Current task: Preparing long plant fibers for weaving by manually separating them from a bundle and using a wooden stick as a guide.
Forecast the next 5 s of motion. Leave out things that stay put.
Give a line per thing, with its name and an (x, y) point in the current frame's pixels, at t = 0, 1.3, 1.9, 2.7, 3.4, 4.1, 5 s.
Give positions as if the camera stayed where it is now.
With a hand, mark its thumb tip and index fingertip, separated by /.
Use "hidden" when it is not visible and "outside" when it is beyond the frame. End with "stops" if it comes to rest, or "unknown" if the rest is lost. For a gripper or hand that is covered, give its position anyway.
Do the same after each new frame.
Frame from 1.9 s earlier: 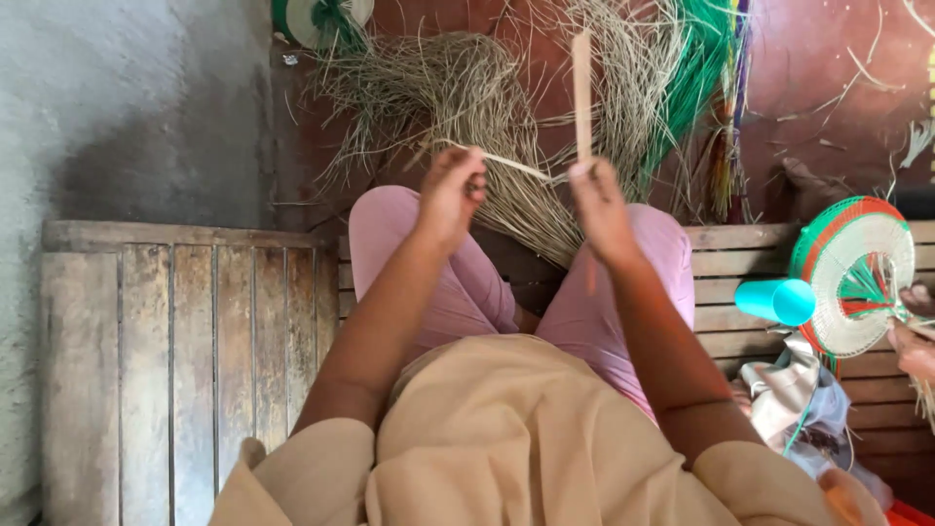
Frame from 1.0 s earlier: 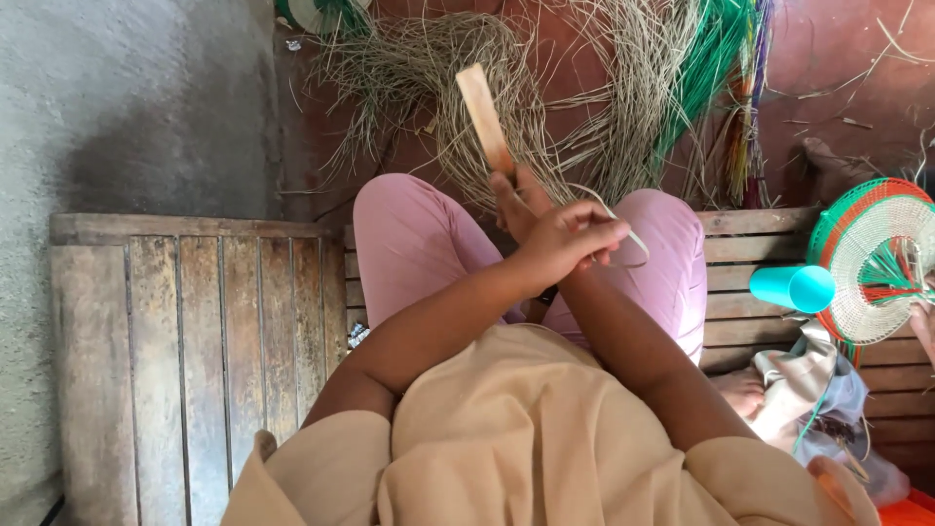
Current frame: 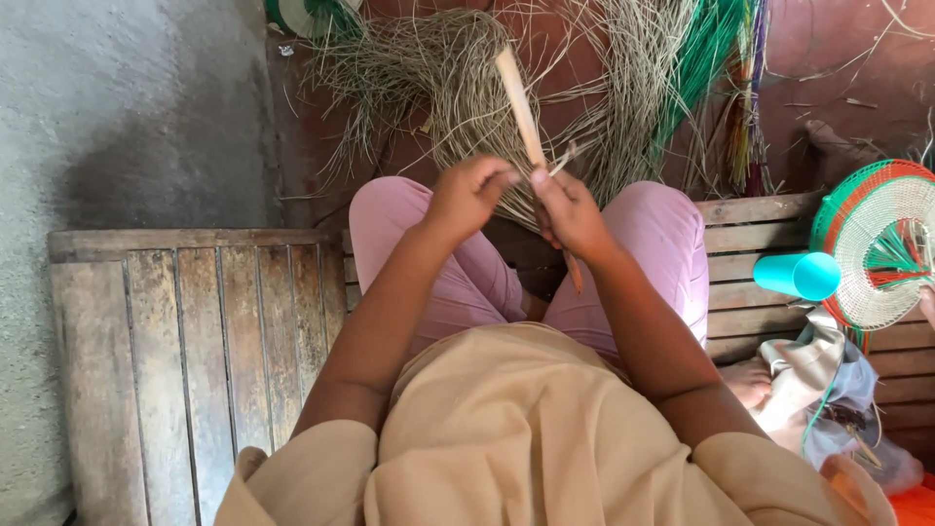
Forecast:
flat wooden stick: (541, 168) (631, 144) (659, 153) (541, 214) (530, 190) (531, 159) (553, 134)
long pale plant fiber strip: (555, 164) (632, 159) (611, 81) (552, 46) (507, 32) (569, 118) (561, 162)
left hand: (516, 175)/(513, 172) (475, 197)/(473, 177) (494, 151)/(494, 166) (464, 133)/(447, 81) (447, 135)/(450, 118) (494, 171)/(502, 148) (506, 166)/(508, 138)
right hand: (538, 165)/(538, 210) (659, 118)/(626, 159) (731, 128)/(670, 120) (550, 190)/(531, 193) (523, 197)/(522, 199) (537, 178)/(523, 167) (546, 160)/(539, 171)

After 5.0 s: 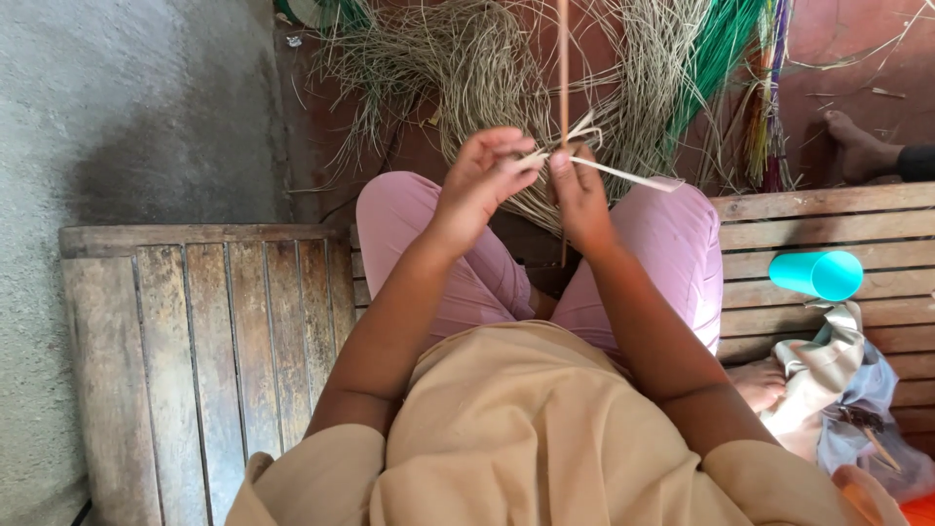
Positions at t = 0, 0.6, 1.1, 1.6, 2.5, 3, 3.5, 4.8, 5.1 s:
flat wooden stick: (564, 129) (563, 125) (524, 164) (583, 139) (564, 183) (602, 143) (557, 138) (695, 134) (587, 190)
long pale plant fiber strip: (573, 158) (577, 153) (563, 164) (549, 143) (544, 180) (534, 189) (567, 152) (569, 124) (480, 58)
left hand: (516, 164)/(517, 133) (533, 168)/(530, 142) (510, 149)/(519, 150) (463, 131)/(473, 124) (448, 132)/(458, 133) (442, 137)/(443, 134) (539, 168)/(546, 166) (446, 121)/(454, 105) (351, 86)/(351, 64)
right hand: (557, 155)/(549, 167) (557, 152)/(554, 160) (521, 175)/(525, 188) (545, 181)/(561, 170) (566, 202)/(564, 200) (597, 168)/(589, 195) (552, 158)/(548, 182) (689, 147)/(661, 178) (573, 182)/(574, 184)

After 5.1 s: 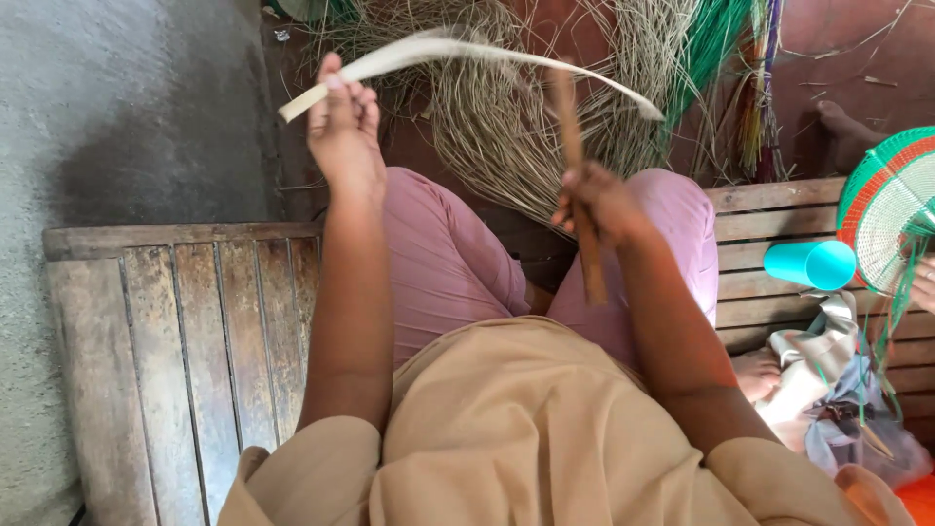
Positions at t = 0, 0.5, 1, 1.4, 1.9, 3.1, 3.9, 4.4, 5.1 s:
flat wooden stick: (579, 183) (532, 138) (508, 134) (505, 167) (654, 160) (513, 166) (627, 124) (553, 134) (535, 171)
long pale plant fiber strip: (467, 50) (544, 132) (537, 162) (520, 184) (590, 200) (579, 156) (571, 117) (544, 140) (538, 195)
left hand: (336, 80)/(335, 58) (499, 129)/(501, 113) (490, 131)/(498, 128) (455, 120)/(467, 129) (349, 95)/(364, 111) (488, 135)/(494, 145) (445, 143)/(480, 160) (535, 130)/(543, 146) (479, 121)/(487, 127)
right hand: (564, 175)/(565, 176) (514, 159)/(516, 168) (504, 144)/(507, 159) (509, 195)/(509, 198) (645, 211)/(617, 212) (521, 185)/(512, 208) (628, 134)/(604, 149) (550, 142)/(527, 147) (545, 198)/(534, 229)

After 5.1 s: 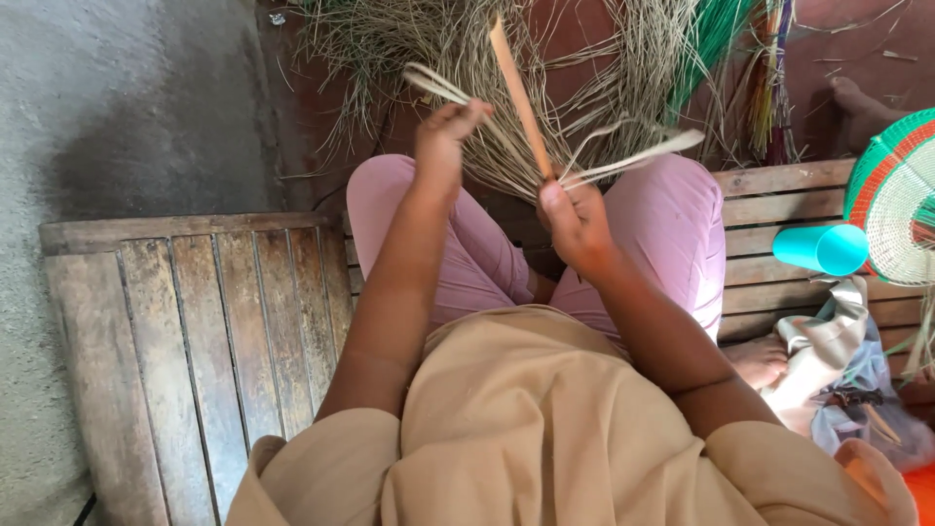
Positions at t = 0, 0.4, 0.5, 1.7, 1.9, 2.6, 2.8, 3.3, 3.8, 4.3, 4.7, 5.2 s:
flat wooden stick: (541, 153) (631, 138) (598, 136) (509, 178) (528, 159) (527, 128) (545, 139) (596, 157) (570, 153) (576, 140) (573, 182) (596, 138)
long pale plant fiber strip: (544, 178) (520, 135) (530, 118) (470, 164) (466, 155) (520, 134) (520, 146) (479, 143) (579, 179) (569, 150) (497, 88) (505, 97)
left hand: (482, 101)/(490, 107) (417, 88)/(430, 87) (449, 100)/(463, 95) (418, 100)/(428, 108) (409, 100)/(418, 103) (506, 124)/(510, 137) (471, 108)/(480, 114) (407, 102)/(421, 126) (555, 190)/(551, 185) (543, 176)/(547, 181) (477, 124)/(493, 123) (486, 135)/(499, 137)
right hand: (550, 181)/(539, 214) (627, 160)/(600, 187) (556, 187)/(574, 162) (525, 216)/(533, 242) (541, 219)/(537, 243) (533, 127)/(522, 179) (553, 154)/(539, 186) (604, 183)/(571, 222) (588, 169)/(581, 208) (599, 154)/(583, 192) (571, 201)/(579, 221) (567, 168)/(557, 173)

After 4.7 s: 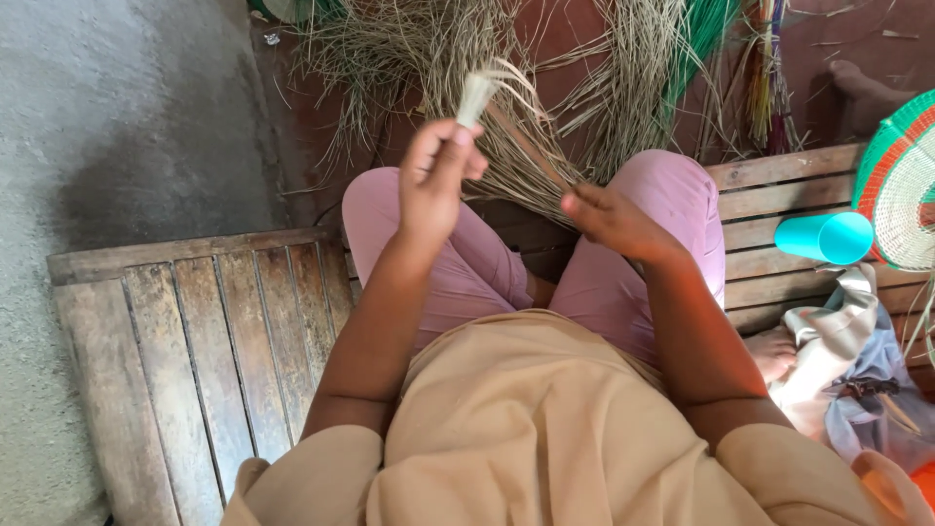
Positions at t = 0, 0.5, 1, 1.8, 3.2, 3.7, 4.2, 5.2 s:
flat wooden stick: (562, 183) (581, 138) (581, 123) (681, 98) (574, 153) (621, 143) (555, 131) (637, 138)
long pale plant fiber strip: (476, 95) (487, 103) (543, 143) (591, 116) (538, 158) (514, 107) (507, 102) (443, 110)
left hand: (459, 133)/(476, 130) (471, 141)/(484, 143) (511, 153)/(522, 154) (522, 178)/(529, 167) (481, 114)/(485, 116) (404, 117)/(408, 107) (543, 140)/(543, 124) (410, 103)/(425, 103)
right hand: (561, 202)/(571, 221) (555, 170)/(546, 175) (539, 143)/(546, 148) (662, 89)/(643, 83) (600, 178)/(580, 217) (650, 136)/(607, 191) (564, 122)/(531, 150) (652, 144)/(611, 191)

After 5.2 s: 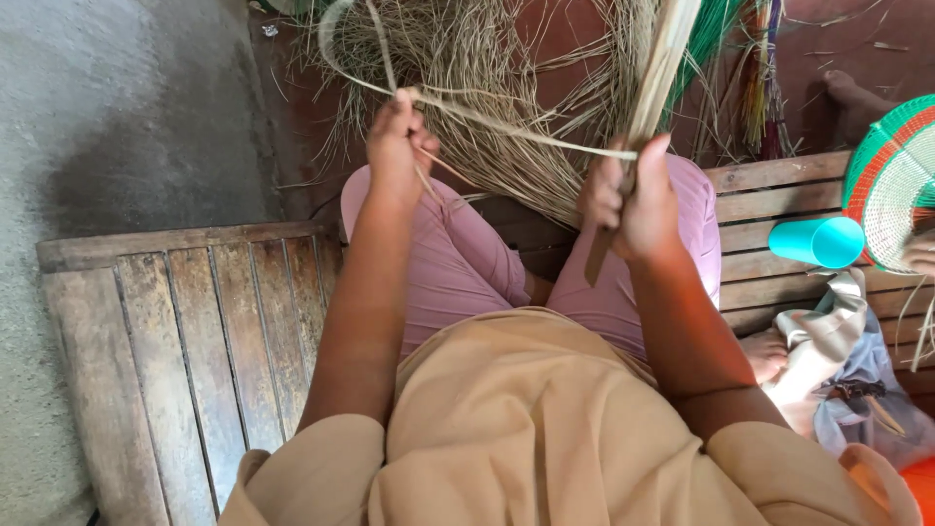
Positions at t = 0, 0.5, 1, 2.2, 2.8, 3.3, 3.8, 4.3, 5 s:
flat wooden stick: (638, 139) (597, 121) (625, 107) (544, 203) (682, 151) (656, 122) (605, 120) (625, 132) (535, 145)
long pale plant fiber strip: (446, 107) (569, 111) (551, 129) (446, 109) (432, 98) (474, 83) (519, 82) (436, 44) (562, 146)
left hand: (412, 99)/(427, 100) (440, 118)/(487, 138) (513, 187)/(505, 170) (465, 106)/(463, 119) (433, 108)/(430, 103) (508, 168)/(506, 90) (493, 155)/(486, 91) (381, 82)/(397, 72) (527, 161)/(531, 154)
right hand: (654, 145)/(612, 191) (613, 97)/(585, 132) (641, 93)/(608, 126) (550, 210)/(537, 234) (676, 170)/(657, 204) (658, 137)/(622, 140) (568, 135)/(585, 127) (619, 112)/(611, 141) (532, 157)/(536, 189)

